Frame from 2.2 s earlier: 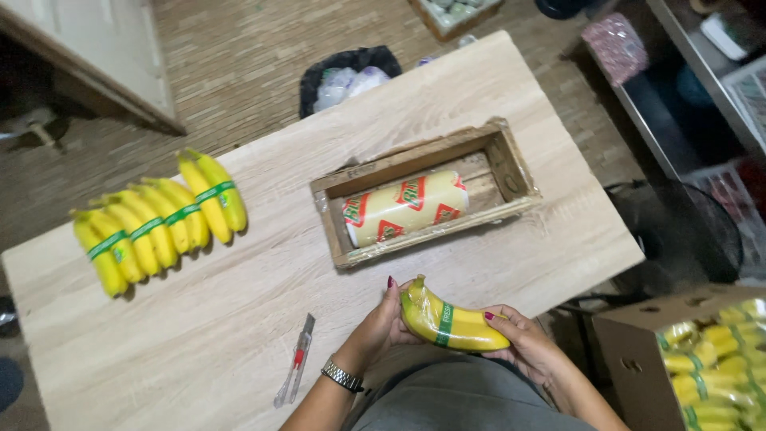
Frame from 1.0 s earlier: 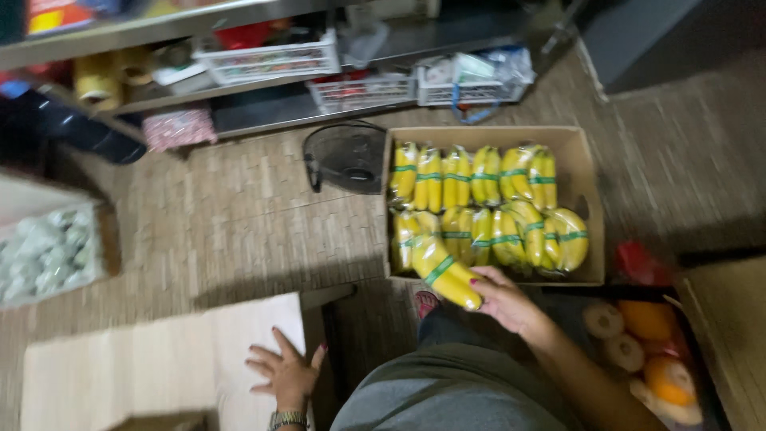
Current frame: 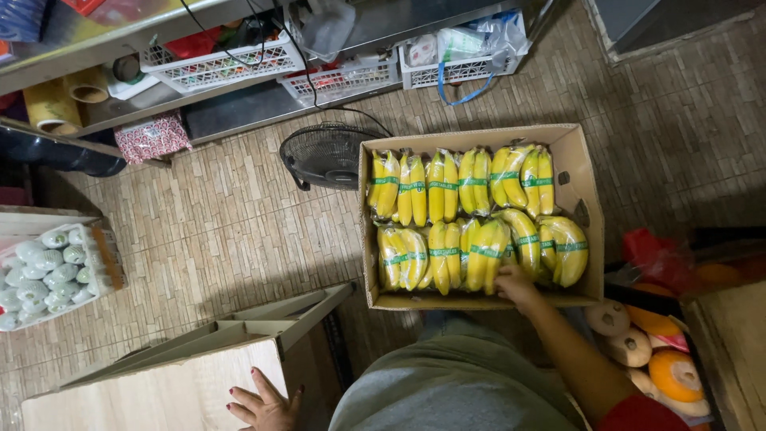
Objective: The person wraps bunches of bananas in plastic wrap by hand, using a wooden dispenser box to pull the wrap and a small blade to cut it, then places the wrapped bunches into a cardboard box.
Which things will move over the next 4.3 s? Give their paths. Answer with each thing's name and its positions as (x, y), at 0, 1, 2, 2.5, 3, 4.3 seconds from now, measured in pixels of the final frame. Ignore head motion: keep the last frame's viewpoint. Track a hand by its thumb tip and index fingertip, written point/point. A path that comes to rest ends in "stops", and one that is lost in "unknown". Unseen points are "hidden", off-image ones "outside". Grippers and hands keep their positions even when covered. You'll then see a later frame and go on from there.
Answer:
plastic-wrapped banana bunch with green band: (487, 254) (489, 255) (475, 232) (436, 196) (427, 191) (416, 188)
right hand: (494, 280)/(494, 273) (475, 269)/(495, 267) (467, 257)/(489, 224) (459, 185)/(421, 187) (442, 172)/(416, 179) (419, 188)/(430, 173)

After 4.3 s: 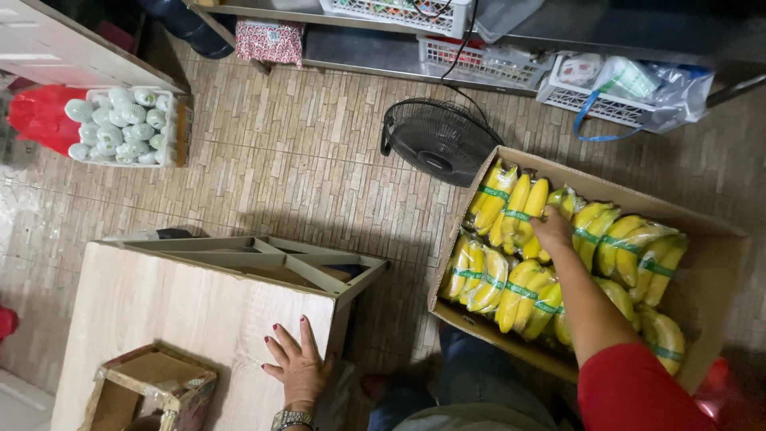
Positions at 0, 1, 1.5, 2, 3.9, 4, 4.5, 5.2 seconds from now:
left hand: (334, 358)/(302, 319) (343, 388)/(313, 339) unknown

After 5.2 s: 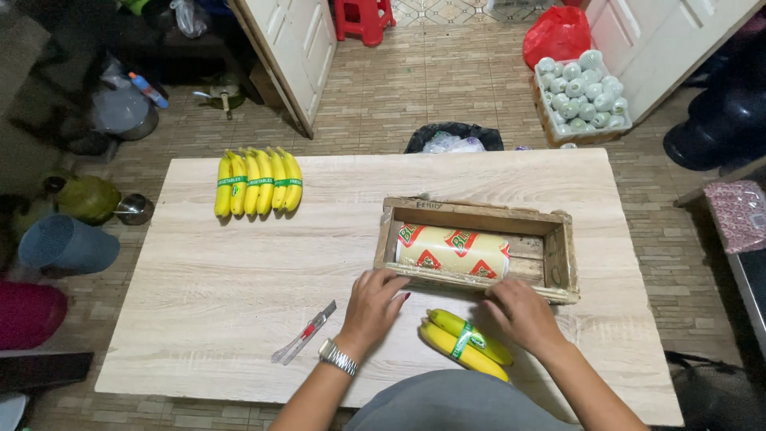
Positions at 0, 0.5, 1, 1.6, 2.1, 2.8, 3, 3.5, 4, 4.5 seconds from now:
banana pair with green band and sticker: (464, 342) (464, 342) (464, 342) (464, 342) (464, 342) (466, 347) (517, 371) (570, 323) (501, 330) (491, 338)
roll of plastic wrap: (452, 251) (452, 251) (450, 240) (455, 232) (451, 262) stops
left hand: (405, 296)/(409, 281) (434, 285)/(430, 269) (448, 250)/(443, 246) (451, 194)/(450, 198) (509, 385)/(534, 368) outside/(514, 427) outside/(515, 430) outside/(519, 427) (489, 353)/(501, 358) (455, 311)/(448, 307)
right hand: (486, 306)/(487, 299) (472, 280)/(471, 280) (491, 227)/(483, 231) (515, 184)/(508, 187) (543, 392)/(534, 399) (486, 385)/(495, 349) (539, 411)/(546, 379) (594, 374)/(598, 298) (548, 363)/(510, 304) (518, 361)/(498, 311)

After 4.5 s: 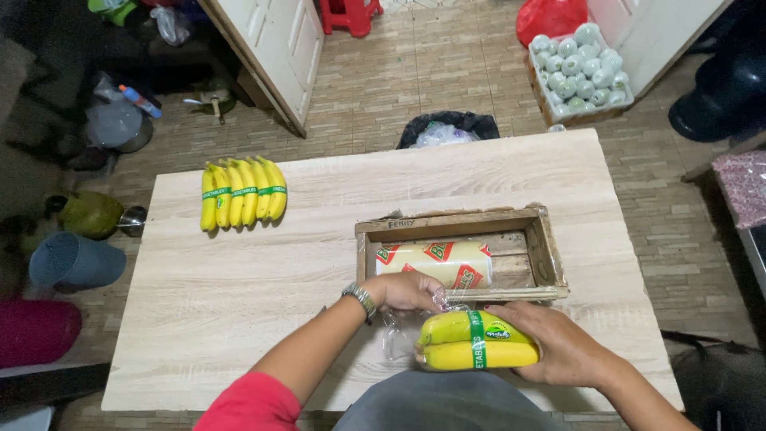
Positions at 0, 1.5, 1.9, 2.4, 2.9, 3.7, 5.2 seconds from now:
banana pair with green band and sticker: (476, 340) (464, 351) (465, 353) (469, 355) (462, 359) (471, 345) (455, 355)
left hand: (443, 312)/(437, 308) (430, 286)/(435, 299) (418, 301)/(401, 287) (463, 366)/(474, 338) (453, 358)/(457, 337) (413, 337)/(415, 336) (441, 327)/(442, 297)
right hand: (507, 362)/(485, 311) (500, 373)/(476, 322) (502, 375)/(476, 324) (496, 377)/(477, 327) (497, 375)/(462, 317) (491, 375)/(474, 309) (486, 382)/(448, 324)

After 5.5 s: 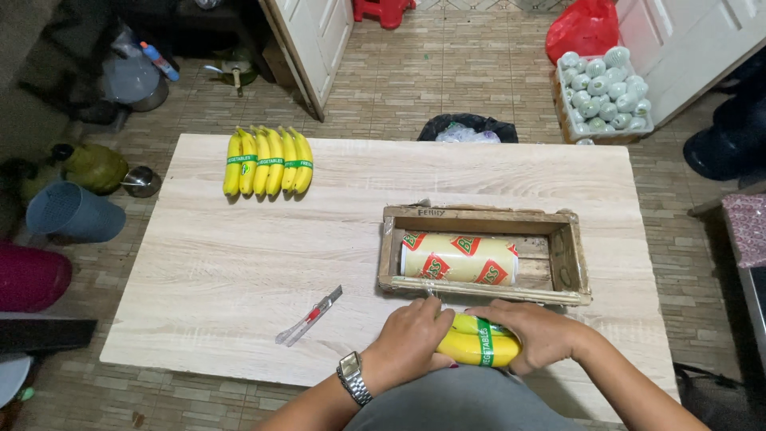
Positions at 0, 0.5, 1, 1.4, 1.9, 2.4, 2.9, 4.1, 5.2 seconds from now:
banana pair with green band and sticker: (479, 341) (469, 328) (473, 303) (477, 304) (459, 346) (439, 348) (446, 328) (429, 334) (430, 316)
wooden dispenser box: (483, 255) (483, 255) (483, 255) (483, 255) (480, 260) (493, 278) stops
left hand: (452, 366)/(447, 321) (451, 356)/(428, 325) (469, 339)/(465, 282) (474, 329)/(469, 289) (460, 374)/(445, 339) (442, 354)/(435, 342) (443, 359)/(442, 312) (421, 340)/(426, 342) (457, 318)/(436, 311)
right hand: (513, 369)/(465, 313) (506, 342)/(475, 307) (492, 288)/(481, 285) (506, 317)/(526, 271) (510, 306)/(522, 291) (466, 372)/(461, 322) (466, 347)/(452, 310) (483, 362)/(477, 280) (489, 302)/(484, 266)

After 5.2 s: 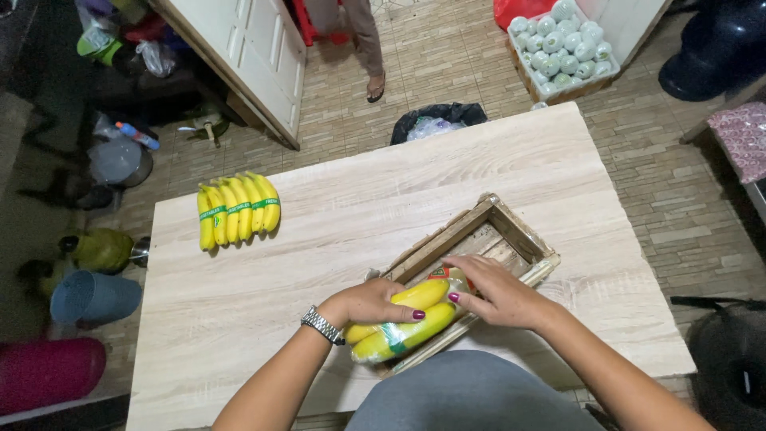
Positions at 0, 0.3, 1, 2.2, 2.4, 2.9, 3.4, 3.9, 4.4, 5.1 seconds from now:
banana pair with green band and sticker: (400, 321) (394, 349) (420, 352) (456, 388) (446, 397) (431, 354) (428, 353) (423, 352) (435, 360) (425, 355)
clear and red utility knife: (305, 347) (305, 347) (305, 347) (305, 347) (305, 347) (305, 347) (305, 338) (320, 311) hidden hidden
left hand: (425, 316)/(411, 313) (412, 322)/(417, 338) (423, 374)/(418, 344) (463, 412)/(449, 381) (445, 413)/(406, 382) (333, 333)/(327, 320) (314, 339)/(304, 324) (322, 307)/(327, 293) (452, 321)/(476, 295) (350, 376)/(386, 340)
right hand: (450, 294)/(443, 258) (433, 378)/(414, 297) (489, 313)/(484, 272) (471, 364)/(456, 356) (469, 360)/(456, 354) (453, 325)/(443, 319) (453, 330)/(443, 318) (447, 332)/(437, 318) (448, 326)/(442, 316) (453, 333)/(443, 321)

